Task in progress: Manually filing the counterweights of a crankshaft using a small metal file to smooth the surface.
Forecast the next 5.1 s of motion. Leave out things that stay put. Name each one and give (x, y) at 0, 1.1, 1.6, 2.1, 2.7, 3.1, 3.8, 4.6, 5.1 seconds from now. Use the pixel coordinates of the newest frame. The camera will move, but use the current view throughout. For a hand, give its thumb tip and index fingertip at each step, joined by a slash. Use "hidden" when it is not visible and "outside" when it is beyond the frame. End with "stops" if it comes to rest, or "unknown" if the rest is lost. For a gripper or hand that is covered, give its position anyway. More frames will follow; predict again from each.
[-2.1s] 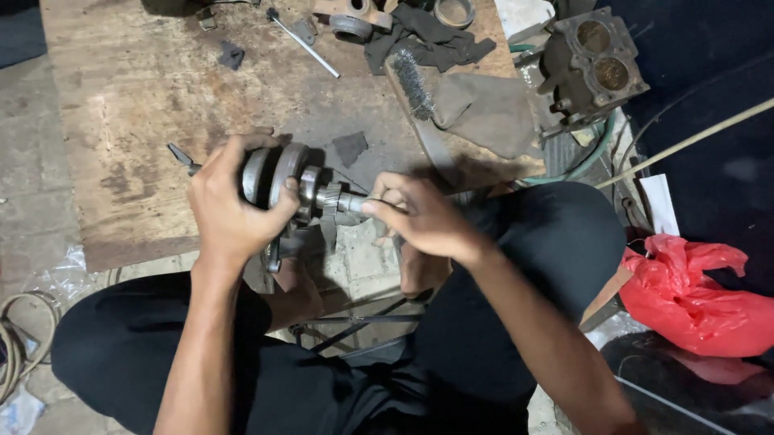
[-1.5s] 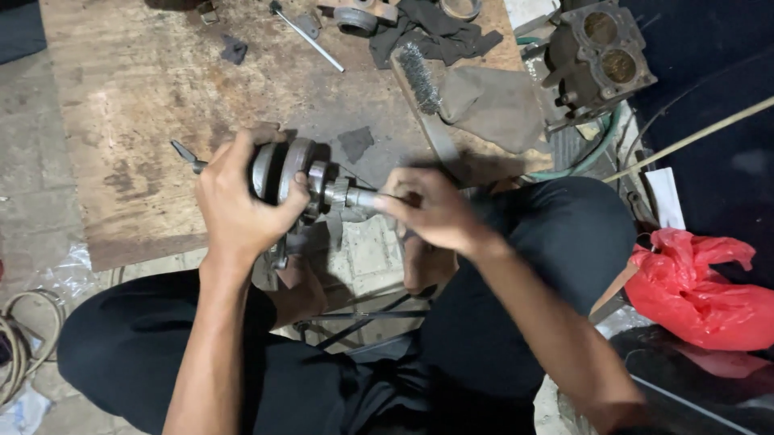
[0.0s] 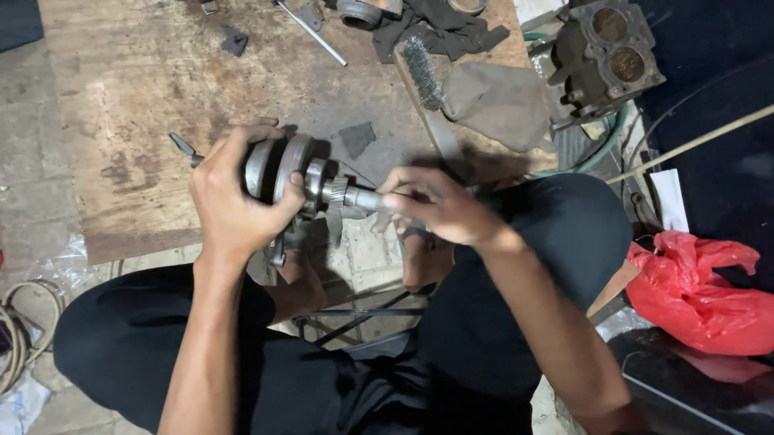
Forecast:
small folded piece of sandpaper: (392, 203) (396, 196) (394, 191) (393, 212) (394, 221) (395, 226) (391, 174) (397, 172) (406, 130)
left hand: (300, 178)/(278, 140) (304, 182)/(283, 140) (304, 181)/(282, 141) (304, 180)/(281, 139) (299, 176)/(279, 141) (225, 156)/(248, 120) (167, 129)/(178, 132) (127, 136)/(155, 151) (244, 164)/(228, 127)
right hand: (378, 200)/(380, 206) (373, 199)/(392, 212) (374, 192)/(389, 208) (377, 208)/(386, 216) (419, 162)/(418, 172) (397, 190)/(386, 205) (393, 159)/(393, 176) (403, 163)/(406, 155) (403, 138)/(398, 129)

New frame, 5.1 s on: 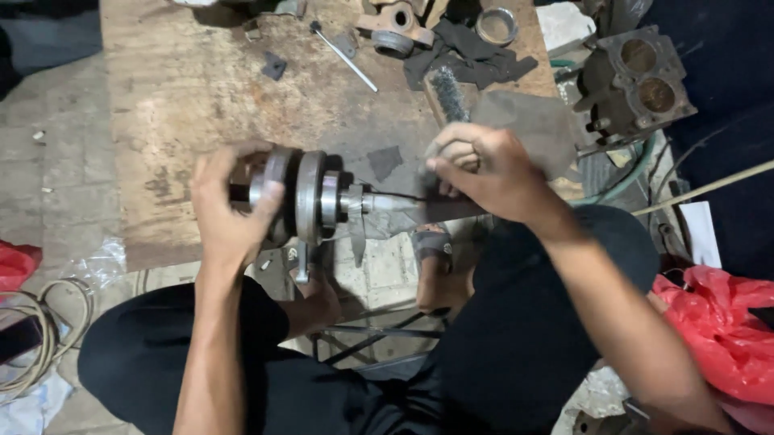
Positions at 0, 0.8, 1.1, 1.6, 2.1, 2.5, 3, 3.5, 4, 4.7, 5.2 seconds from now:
small folded piece of sandpaper: (433, 157) (430, 200) (413, 205) (405, 203) (415, 206) (417, 202) (416, 202) (406, 211) (407, 210) (413, 211) (403, 211)
left hand: (277, 184)/(263, 148) (280, 195)/(278, 163) (284, 192)/(283, 163) (278, 178)/(280, 153) (275, 170)/(280, 147) (271, 151)/(277, 139) (276, 155)/(284, 141) (277, 176)/(286, 151) (275, 189)/(280, 159) stops
right hand: (430, 165)/(425, 156) (414, 208)/(418, 210) (393, 220)/(404, 215) (397, 214)/(407, 223) (405, 218)/(407, 214) (406, 214)/(411, 211) (405, 202)/(408, 211) (391, 218)/(408, 220) (389, 209)/(406, 225) (393, 220)/(411, 231) (386, 218)/(407, 228)

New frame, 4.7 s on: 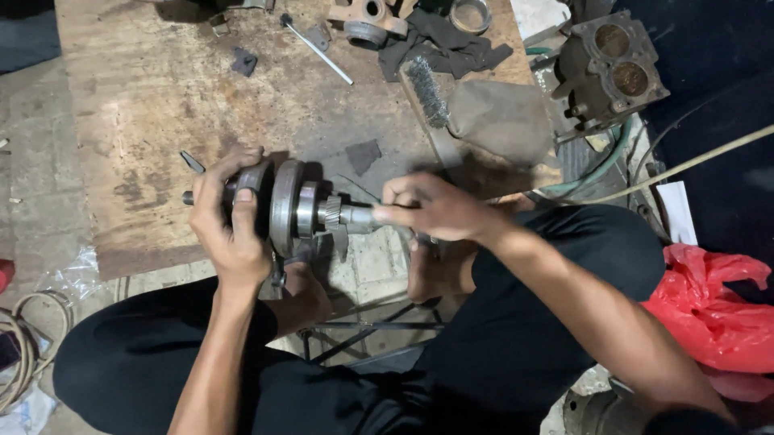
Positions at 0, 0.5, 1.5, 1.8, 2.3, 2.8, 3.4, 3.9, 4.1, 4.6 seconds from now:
small folded piece of sandpaper: (394, 205) (384, 205) (394, 208) (387, 204) (392, 211) (383, 212) (380, 205) (389, 212) (367, 213) (369, 213)
right hand: (374, 216)/(393, 226) (368, 213)/(390, 222) (381, 222)/(393, 224) (367, 216)/(386, 224) (379, 224)/(391, 224) (369, 223)/(388, 229) (364, 213)/(385, 223) (376, 226)/(392, 230) (360, 220)/(386, 225) (358, 222)/(382, 226)

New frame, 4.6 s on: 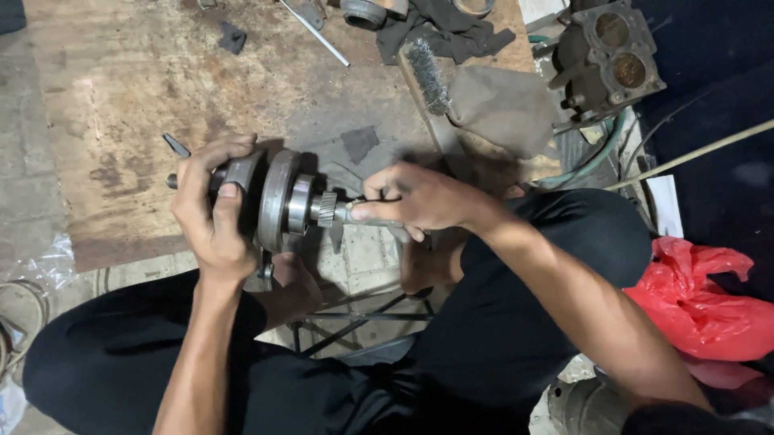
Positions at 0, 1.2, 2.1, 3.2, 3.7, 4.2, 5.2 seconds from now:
small folded piece of sandpaper: (365, 203) (399, 203) (374, 203) (386, 215) (375, 203) (373, 207) (369, 207)
left hand: (232, 185)/(248, 152) (237, 153)/(256, 128) (232, 179)/(254, 146) (226, 193)/(250, 156) stops
right hand: (355, 212)/(379, 217) (398, 209)/(391, 194) (366, 210)/(377, 215) (382, 219)/(396, 228) (369, 202)/(386, 218) (371, 212)/(379, 224) (362, 206)/(383, 221)

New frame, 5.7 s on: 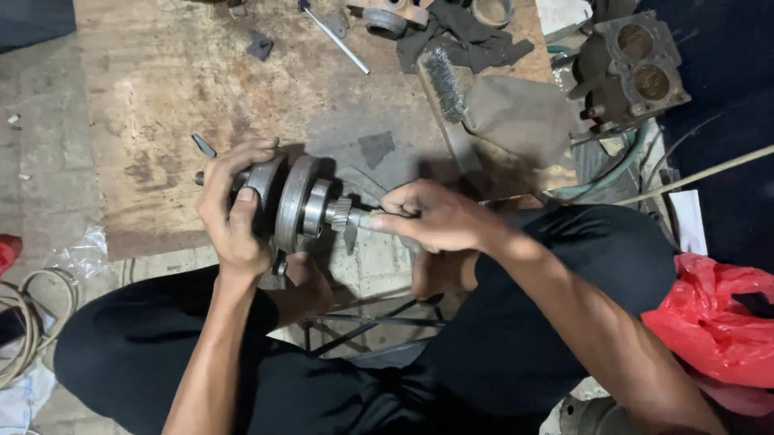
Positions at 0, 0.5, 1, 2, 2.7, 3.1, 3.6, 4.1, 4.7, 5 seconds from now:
steel crankshaft: (294, 203) (294, 203) (295, 201) (283, 171) (280, 187) (283, 189) stops
small folded piece of sandpaper: (382, 211) (398, 215) (398, 207) (407, 166) (397, 179) (390, 181) (383, 188) (375, 178) (385, 186) (381, 186)
left hand: (247, 188)/(270, 157) (247, 189)/(271, 156) (247, 189)/(270, 156) (249, 165)/(241, 139) (251, 178)/(238, 145) (263, 174)/(240, 147) (261, 175)/(241, 148) (260, 169)/(240, 141) (262, 177)/(243, 148) (262, 178)/(242, 148)
right hand: (375, 220)/(412, 231) (393, 226)/(385, 212) (394, 220)/(382, 210) (391, 167)/(386, 172) (395, 181)/(395, 183) (388, 193)/(394, 184) (375, 183)/(381, 187) (365, 179)/(367, 182) (384, 189)/(381, 189) (371, 183)/(371, 186)

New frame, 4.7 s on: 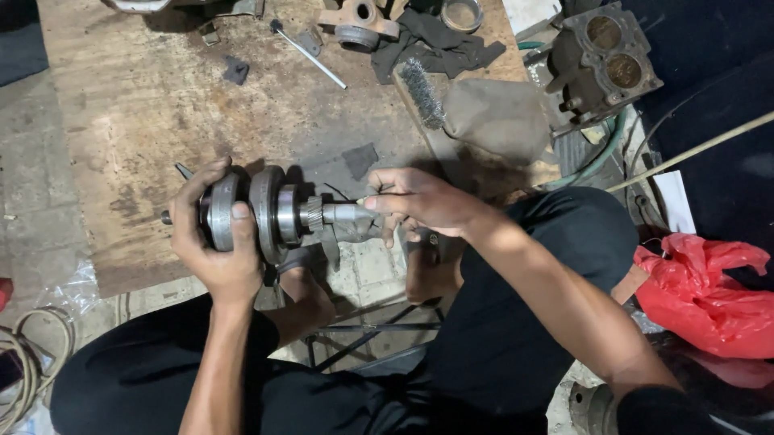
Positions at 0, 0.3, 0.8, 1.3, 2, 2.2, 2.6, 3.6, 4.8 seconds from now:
small folded piece of sandpaper: (369, 201) (364, 200) (380, 205) (363, 200) (373, 206) (355, 202) (352, 209) (373, 218) (362, 224)
left hand: (243, 205)/(222, 177) (243, 205)/(221, 177) (240, 203)/(224, 174) (240, 197)/(221, 170) (237, 192)/(226, 170) (236, 191)/(222, 168) (239, 194)/(224, 170) (233, 197)/(226, 169) (231, 197)/(228, 167)
right hand: (368, 203)/(366, 204) (355, 199)/(355, 200) (376, 207)/(377, 201) (357, 204)/(367, 203) (366, 213)/(364, 206) (354, 206)/(364, 211) (353, 209)/(362, 212) (370, 220)/(375, 220) (355, 235)/(359, 228)

